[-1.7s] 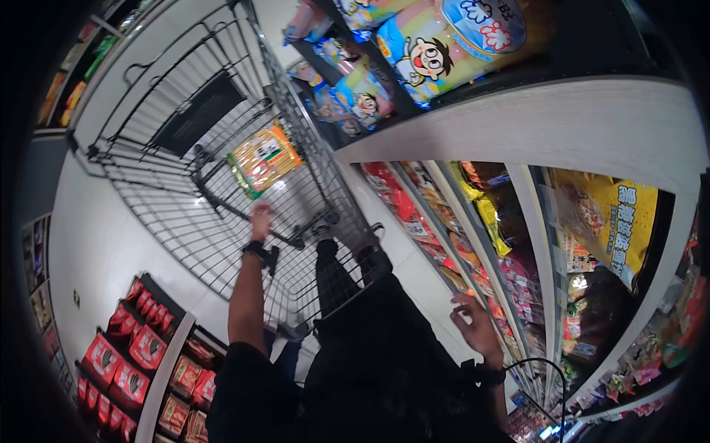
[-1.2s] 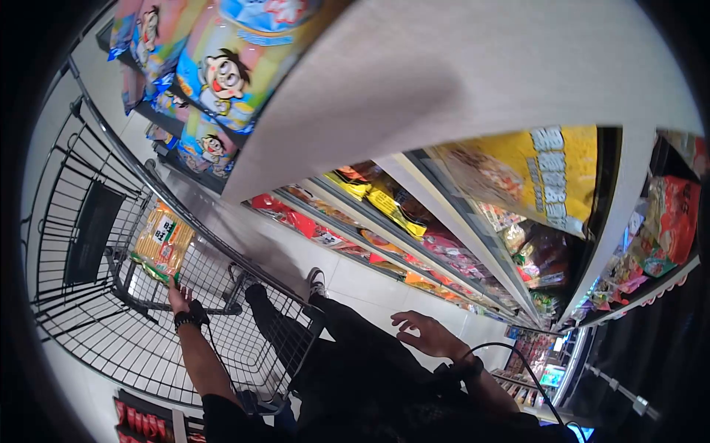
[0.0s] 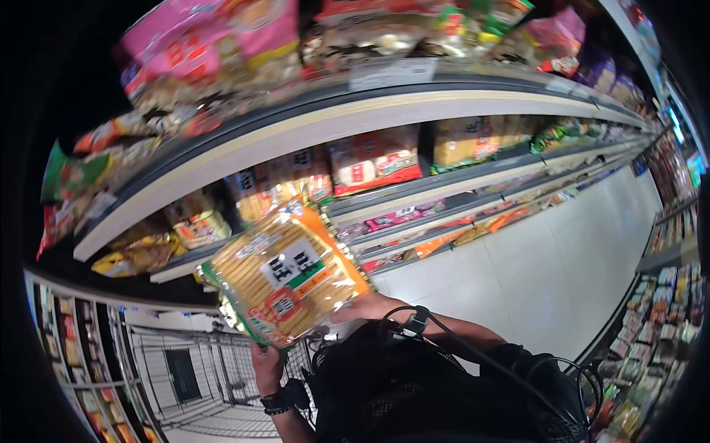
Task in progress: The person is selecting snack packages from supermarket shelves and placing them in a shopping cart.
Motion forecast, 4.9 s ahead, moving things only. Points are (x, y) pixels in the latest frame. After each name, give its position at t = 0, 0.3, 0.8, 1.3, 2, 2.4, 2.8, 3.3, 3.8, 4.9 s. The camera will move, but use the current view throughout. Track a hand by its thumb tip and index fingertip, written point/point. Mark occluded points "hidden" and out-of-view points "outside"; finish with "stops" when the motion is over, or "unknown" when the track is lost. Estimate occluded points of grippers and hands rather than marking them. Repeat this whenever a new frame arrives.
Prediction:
orange and green rice cracker pack: (285, 275) (384, 240) (521, 241) (555, 211) (506, 130) (486, 140) (472, 144) (475, 140) (458, 137) (458, 137)
left hand: (278, 346)/(273, 329) (358, 318)/(356, 305) (361, 322)/(365, 299) (377, 293)/(378, 268) (450, 162)/(447, 138) (451, 165)/(444, 153) (446, 161)/(426, 144) (450, 171)/(443, 139) (353, 340)/(352, 324) (297, 373)/(289, 365)
right hand: (335, 327)/(322, 299) (403, 284)/(398, 256) (501, 273)/(502, 262) (547, 212)/(555, 188) (512, 134)/(509, 123) (492, 136)/(492, 131) (489, 132)/(493, 129) (489, 139)/(496, 132) (468, 223)/(484, 200) (391, 295)/(390, 285)

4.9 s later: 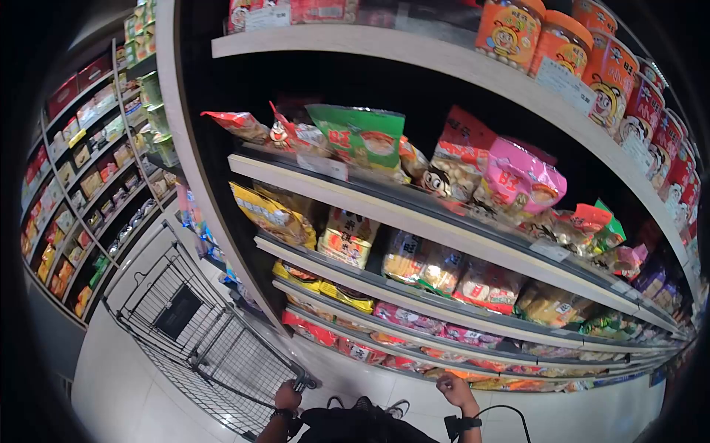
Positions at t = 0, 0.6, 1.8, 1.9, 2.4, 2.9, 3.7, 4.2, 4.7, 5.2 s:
small red snack bag: (236, 125) (236, 125) (252, 125) (243, 121) (282, 313) (372, 344) (385, 329) (304, 352) (276, 378) (278, 382)
left hand: (299, 395)/(296, 385) (300, 393)/(299, 388) (227, 119)/(233, 109) (217, 101)/(222, 96) (284, 280)/(282, 269) (355, 357)/(358, 342) (402, 359)/(389, 335) (299, 366)/(297, 355) (279, 392)/(280, 397) (227, 281)/(229, 279)
right hand: (437, 389)/(440, 382) (423, 387)/(426, 380) (439, 404)/(442, 397) (441, 404)/(443, 399) (386, 378)/(378, 362) (377, 370)/(381, 345) (398, 358)/(394, 335) (312, 368)/(310, 358) (342, 383)/(338, 371) (364, 374)/(362, 362)

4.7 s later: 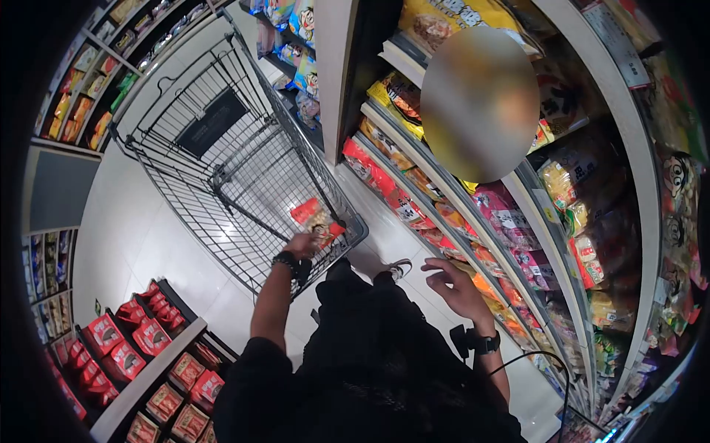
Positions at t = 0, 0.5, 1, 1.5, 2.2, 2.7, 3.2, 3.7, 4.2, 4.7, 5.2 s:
small red snack bag: (317, 223) (332, 241) stops
small red snack bag: hidden hidden hidden hidden (443, 194) (489, 212) (506, 244) (522, 263) (296, 212) (308, 219) (332, 254)
left hand: (316, 241)/(313, 245) (325, 95)/(329, 91) outside unknown
right hand: (432, 284)/(430, 264) (461, 282)/(461, 264) (489, 286)/(491, 264) (481, 284)/(482, 263) (437, 252)/(462, 179) (467, 262)/(484, 207) (484, 278)/(489, 222) (499, 284)/(501, 232) (419, 280)/(416, 241) (413, 281)/(411, 256) (437, 278)/(436, 248)

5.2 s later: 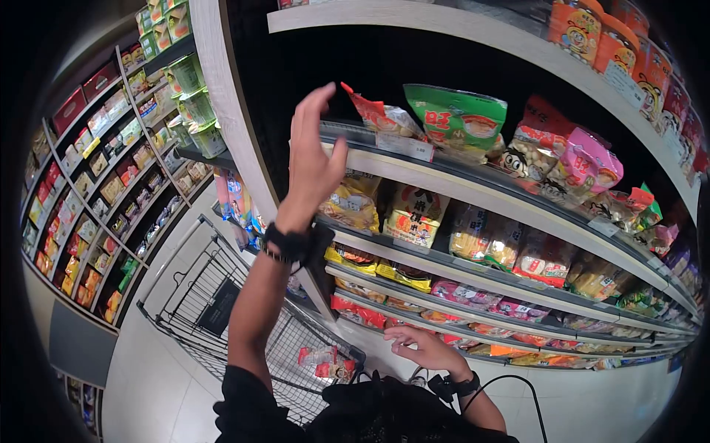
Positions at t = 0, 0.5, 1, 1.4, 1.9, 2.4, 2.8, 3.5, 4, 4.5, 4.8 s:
small red snack bag: (383, 116) (358, 99) (384, 269) (377, 279) (377, 277) (345, 299) (349, 310) (318, 347) (332, 356) stops
left hand: (338, 140)/(338, 99) (315, 80)/(330, 65) (379, 232)/(393, 220) (340, 250)/(339, 223) (368, 315)/(347, 281) (351, 323)/(353, 301) (351, 333)/(358, 309) (329, 361)/(331, 361) (319, 289)/(316, 279) (451, 132)/(412, 76) (450, 153)/(440, 129)
right hand: (395, 351)/(387, 334) (426, 345)/(419, 326) (395, 318)/(389, 277) (380, 317)/(379, 296) (375, 310)/(377, 295) (375, 330)/(379, 294) (368, 331)/(372, 307) (403, 334)/(400, 326) (422, 330)/(418, 322) (464, 328)/(461, 318) (469, 330)/(466, 320)

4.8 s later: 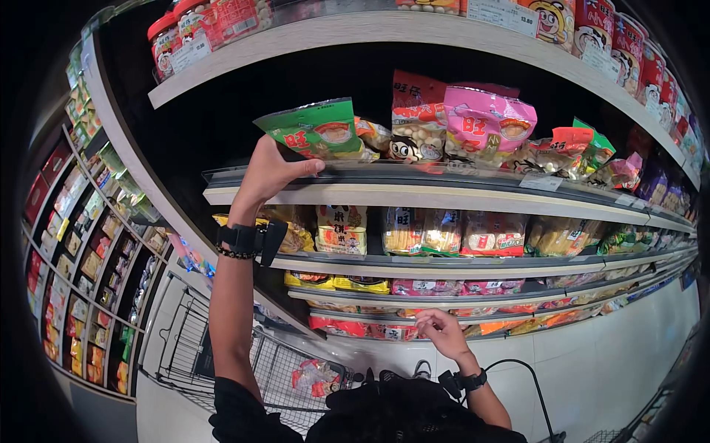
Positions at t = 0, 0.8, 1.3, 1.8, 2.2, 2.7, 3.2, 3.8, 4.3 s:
green snack bag: (316, 133) (240, 174) (327, 315) (337, 296) (299, 312) (305, 318) (276, 361) (312, 391) (312, 391)
left hand: (323, 165)/(313, 143) (244, 231)/(221, 198) (310, 329)/(303, 308) (321, 342)/(289, 310) (285, 344)/(304, 321) (287, 353)/(306, 328) (282, 377)/(273, 364) (294, 328)/(293, 310) (346, 170)/(361, 140)
right hand: (422, 325)/(416, 316) (396, 333)/(389, 324) (333, 351)/(331, 325) (330, 339)/(335, 310) (321, 350)/(321, 316) (316, 351)/(315, 316) (330, 348)/(325, 321) (361, 341)/(351, 318) (429, 312)/(421, 293)

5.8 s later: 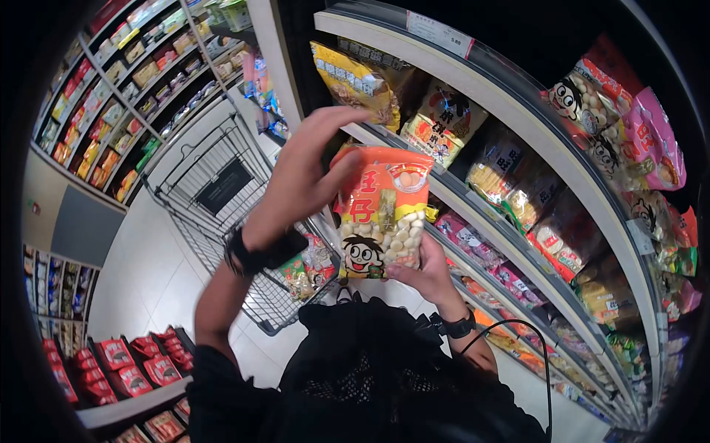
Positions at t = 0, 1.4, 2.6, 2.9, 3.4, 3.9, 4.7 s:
orange snack bag: (383, 213) (344, 219) (311, 268) stops
small red snack bag: (588, 100) (588, 100) (588, 100) (588, 100) (585, 92) (438, 137) (371, 211)
left hand: (353, 173)/(354, 134) (333, 264)/(334, 213) (306, 247)/(310, 241) (440, 142)/(457, 128) (590, 85)/(571, 71) (435, 140)/(451, 125) (370, 257)/(371, 224)
right hand: (387, 264)/(392, 223) (349, 233)/(365, 206) (367, 261)/(370, 244) (406, 270)/(409, 250) (470, 287)/(474, 268) (464, 261)/(456, 249) (378, 241)/(387, 228)

